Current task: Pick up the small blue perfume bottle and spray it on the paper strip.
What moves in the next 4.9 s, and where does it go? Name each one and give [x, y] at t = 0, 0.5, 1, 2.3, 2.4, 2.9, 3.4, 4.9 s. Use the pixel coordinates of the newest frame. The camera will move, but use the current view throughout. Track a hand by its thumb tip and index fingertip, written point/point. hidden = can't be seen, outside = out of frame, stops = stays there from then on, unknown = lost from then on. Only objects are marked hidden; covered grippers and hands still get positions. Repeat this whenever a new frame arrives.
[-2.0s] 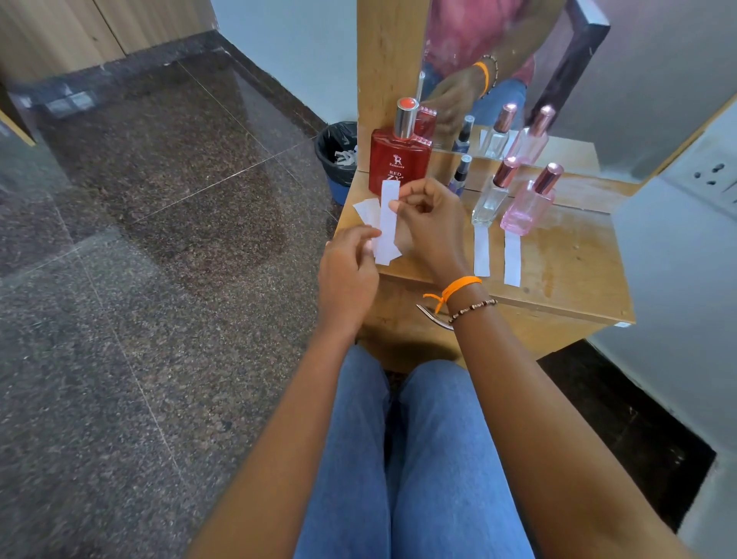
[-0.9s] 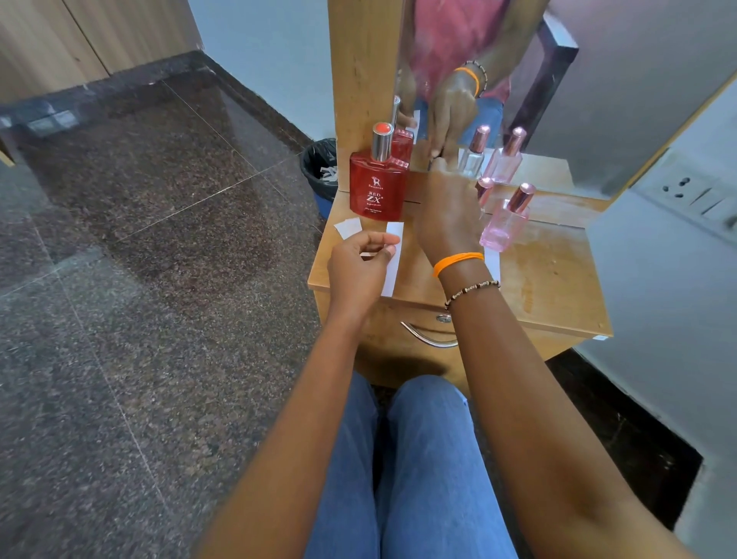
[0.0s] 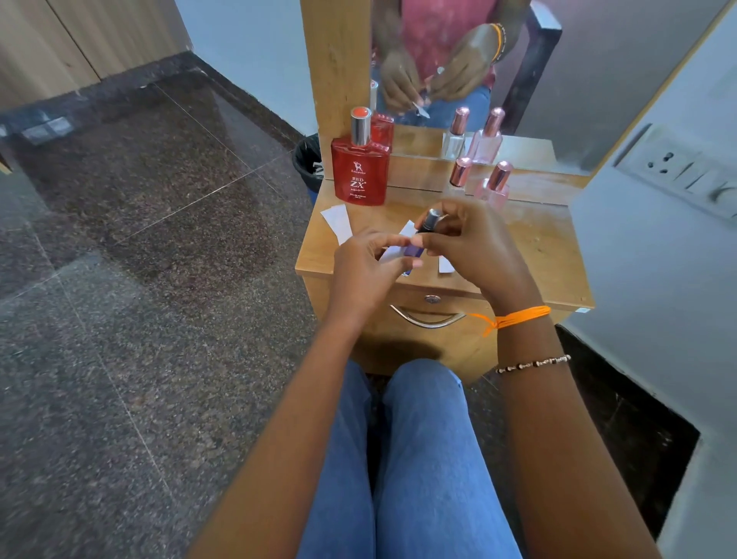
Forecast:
small blue perfume bottle: [417, 243] [437, 253] [438, 253] [441, 271] [436, 262] [431, 260] [458, 269] [458, 251]
small clear cap: [431, 218] [450, 224] [452, 223] [475, 216] [495, 213] hidden hidden hidden
white paper strip: [398, 242] [423, 248] [418, 262] [452, 261] [446, 267] [416, 296] [419, 277] [421, 279]
left hand: [418, 257]/[415, 241] [432, 256]/[435, 241] [436, 255]/[439, 255] [439, 258]/[446, 273] [440, 247]/[444, 259] [434, 241]/[439, 247] [418, 257]/[421, 236] [424, 267]/[424, 250]
right hand: [413, 242]/[418, 232] [446, 221]/[445, 212] [446, 228]/[444, 214] [470, 213]/[467, 209] [487, 221]/[484, 215] [420, 275]/[431, 255] [443, 261]/[451, 251] [459, 255]/[441, 226]

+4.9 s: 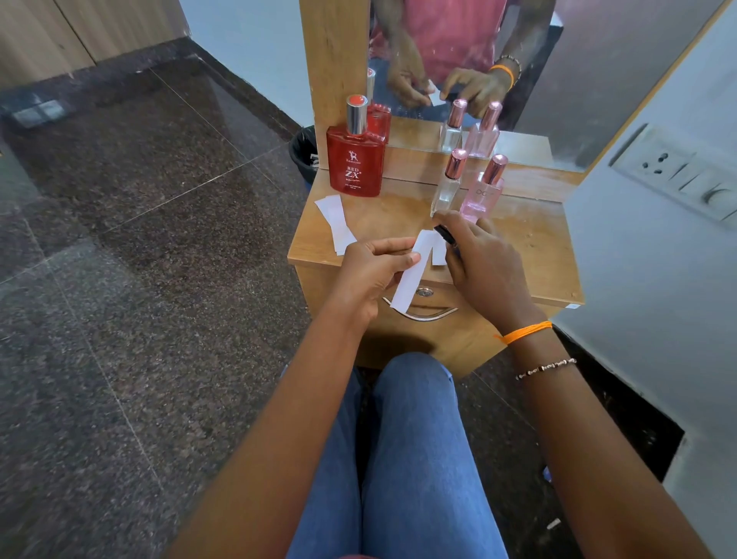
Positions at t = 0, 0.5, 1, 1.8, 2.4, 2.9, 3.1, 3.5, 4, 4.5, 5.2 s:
small blue perfume bottle: [451, 243] [446, 242] [446, 243] [528, 257] [551, 263] [549, 256] [545, 251] [526, 232] [486, 232] [471, 232] [476, 242]
small clear cap: hidden hidden hidden hidden hidden hidden hidden hidden [517, 192] [496, 201] [503, 209]
white paper strip: [413, 271] [415, 270] [416, 270] [471, 267] [497, 248] [504, 249] stops
left hand: [417, 259]/[418, 242] [417, 256]/[418, 238] [419, 256]/[420, 238] [469, 255]/[473, 252] [489, 248]/[492, 234] [506, 245]/[500, 228] [501, 228]/[510, 209] [516, 266]/[517, 220] [479, 255]/[477, 215] [461, 250]/[457, 221] [462, 261]/[471, 232]
right hand: [452, 248]/[436, 218] [445, 243]/[429, 216] [445, 245]/[431, 218] [516, 254]/[540, 230] [550, 262]/[570, 239] [538, 257]/[565, 238] [532, 251]/[560, 233] [508, 237]/[557, 215] [527, 205]/[550, 182] [486, 205]/[496, 187] [499, 207]/[492, 192]

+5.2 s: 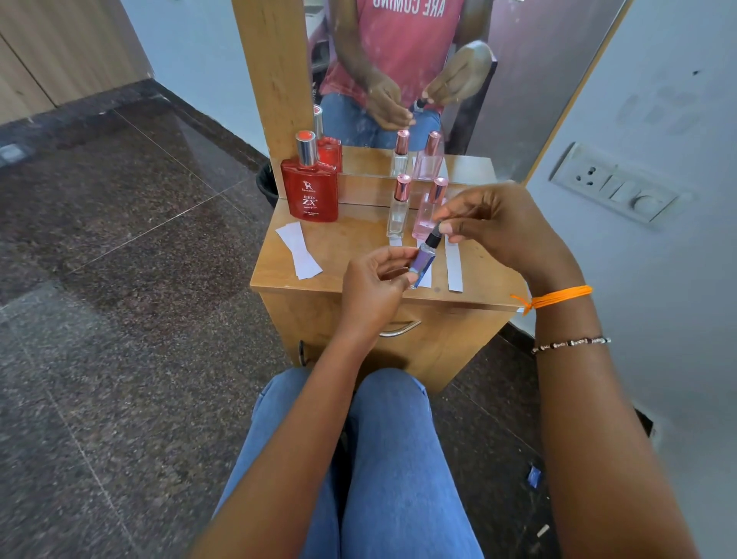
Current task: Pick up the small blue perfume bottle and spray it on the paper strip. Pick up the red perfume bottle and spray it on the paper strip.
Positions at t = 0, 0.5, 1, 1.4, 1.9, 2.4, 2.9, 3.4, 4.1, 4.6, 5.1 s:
small blue perfume bottle: [424, 257] [423, 259] [432, 259] [451, 252] [467, 221] [457, 218] stops
small clear cap: [441, 226] [441, 233] [449, 231] [470, 222] [481, 197] [467, 195] stops
left hand: [413, 275]/[419, 249] [411, 271]/[416, 247] [421, 278]/[423, 252] [447, 274]/[442, 248] [440, 278]/[449, 266] [427, 265]/[436, 259] [415, 264]/[426, 258] [293, 276]/[296, 257] [292, 276]/[296, 255] [300, 269]/[298, 249] [289, 255]/[284, 228]
right hand: [439, 224]/[431, 211] [439, 233]/[432, 226] [442, 234]/[446, 232] [458, 233]/[462, 229] [471, 210]/[477, 206] [460, 205]/[466, 201] [477, 211]/[478, 203] [318, 237]/[312, 237] [305, 239]/[296, 232] [299, 233]/[306, 221] [305, 232]/[310, 222]

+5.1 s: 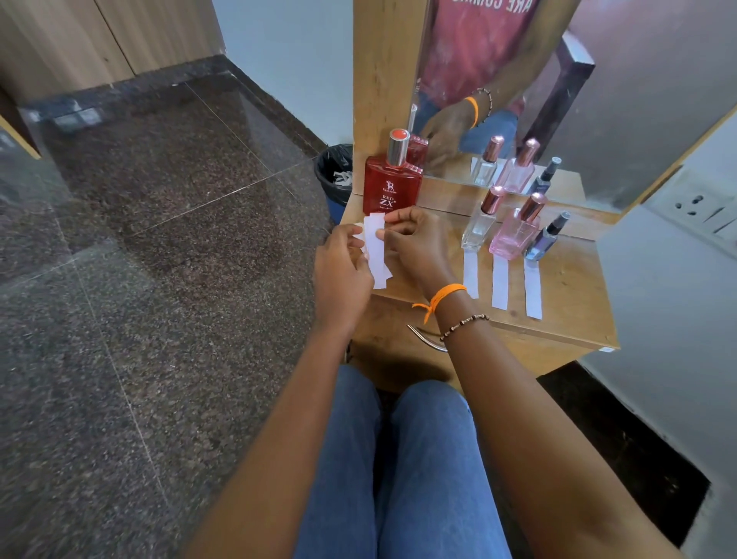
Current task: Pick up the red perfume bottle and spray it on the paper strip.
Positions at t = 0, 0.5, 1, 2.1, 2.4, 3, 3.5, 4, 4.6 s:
white paper strip: [375, 250] [369, 247] [366, 250] [373, 231] [364, 227] [428, 234] [438, 247] [436, 247] [451, 243]
red perfume bottle: [391, 188] [391, 188] [391, 188] [394, 189] [420, 200] [461, 267] [472, 282] [473, 283] [484, 287]
silver cap with red top: [397, 146] [397, 146] [397, 146] [397, 146] [426, 147] [486, 207] [512, 234] [508, 228] [520, 225]
left hand: [363, 256]/[361, 228] [368, 267]/[365, 240] [368, 266]/[360, 234] [375, 239]/[387, 233] [377, 235]/[378, 225] [452, 265]/[442, 249] [463, 278]/[451, 257] [459, 279]/[451, 256] [466, 283]/[464, 260]
right hand: [379, 233]/[385, 224] [379, 242]/[376, 221] [374, 236]/[370, 233] [399, 191]/[409, 170] [425, 197]/[435, 175] [472, 240]/[484, 207] [498, 210]/[525, 204] [499, 223]/[516, 199] [522, 225]/[512, 191]

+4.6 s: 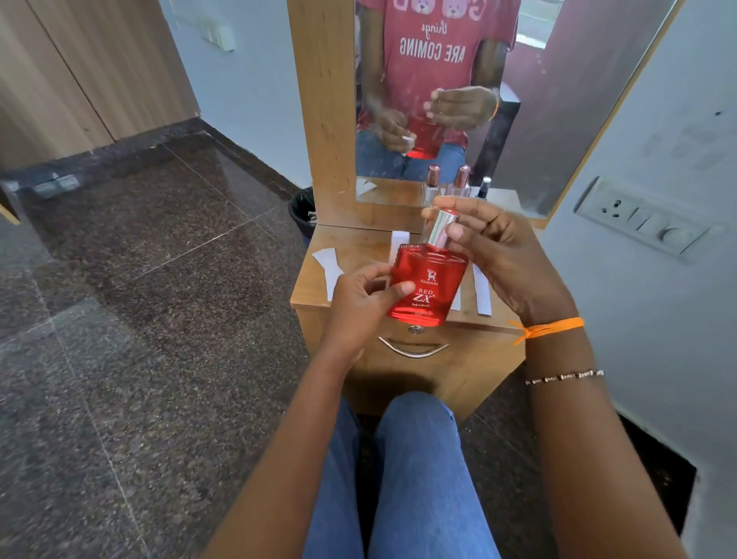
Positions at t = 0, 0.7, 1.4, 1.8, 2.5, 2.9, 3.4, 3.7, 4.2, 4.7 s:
white paper strip: [397, 252] [402, 262] [412, 266] [416, 262] [393, 280] [400, 296] [404, 290] [395, 281] [398, 292] [398, 291]
red perfume bottle: [426, 285] [427, 298] [439, 297] [443, 293] [451, 328] [436, 319] [430, 303] [447, 310] [434, 298] [433, 298]
silver cap with red top: [442, 228] [468, 213] [508, 291] stops
left hand: [413, 284]/[410, 265] [411, 295]/[408, 278] [426, 291]/[419, 274] [431, 289]/[426, 273] [402, 271]/[406, 256] [421, 278]/[419, 278] [430, 282]/[427, 271] [401, 269]/[391, 242] [408, 290]/[411, 265] [409, 292]/[413, 265]
right hand: [445, 229]/[435, 203] [465, 209]/[452, 189] [500, 297]/[507, 274] [435, 278]/[459, 237] [465, 281]/[437, 264] [445, 269]/[444, 271] [423, 262]/[437, 235] [435, 276]/[437, 247] [403, 300]/[417, 243] [399, 303]/[414, 250]

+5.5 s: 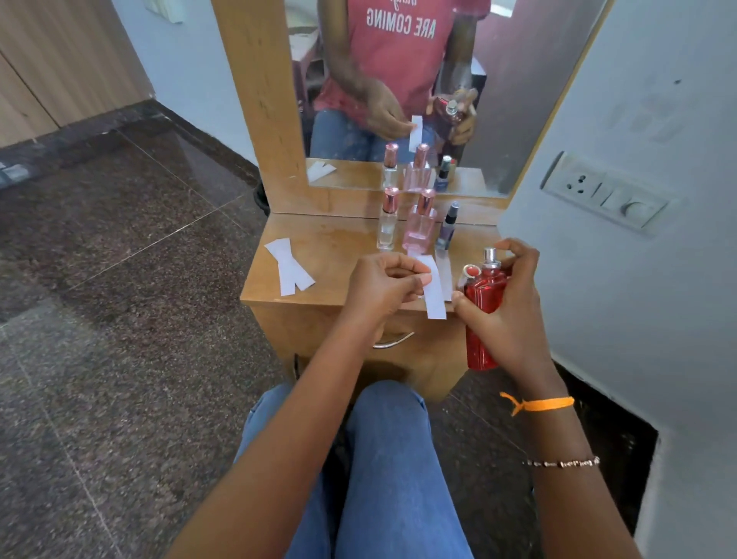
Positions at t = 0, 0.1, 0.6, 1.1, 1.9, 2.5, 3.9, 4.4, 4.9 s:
white paper strip: [432, 287] [449, 285] [499, 255] [484, 271] stops
red perfume bottle: [486, 317] [497, 318] [523, 325] [521, 321] [508, 321] [489, 298] [422, 312] [431, 312] [436, 306]
silver cap with red top: [469, 275] [469, 275] [469, 275] [469, 275] [469, 275] hidden [445, 259] [452, 257] [456, 247]
left hand: [427, 278]/[427, 273] [442, 279]/[445, 273] [488, 250]/[491, 239] [474, 254]/[473, 261] [467, 253]/[476, 261] [485, 310]/[489, 284] [413, 307]/[419, 279] [422, 307]/[429, 277] [426, 301]/[435, 270]
right hand: [451, 296]/[491, 247] [462, 297]/[506, 251] [496, 301]/[539, 266] [491, 296]/[535, 261] [475, 296]/[522, 259] [523, 250]/[527, 234] [448, 256]/[428, 229] [451, 260]/[443, 235] [462, 260]/[457, 225]

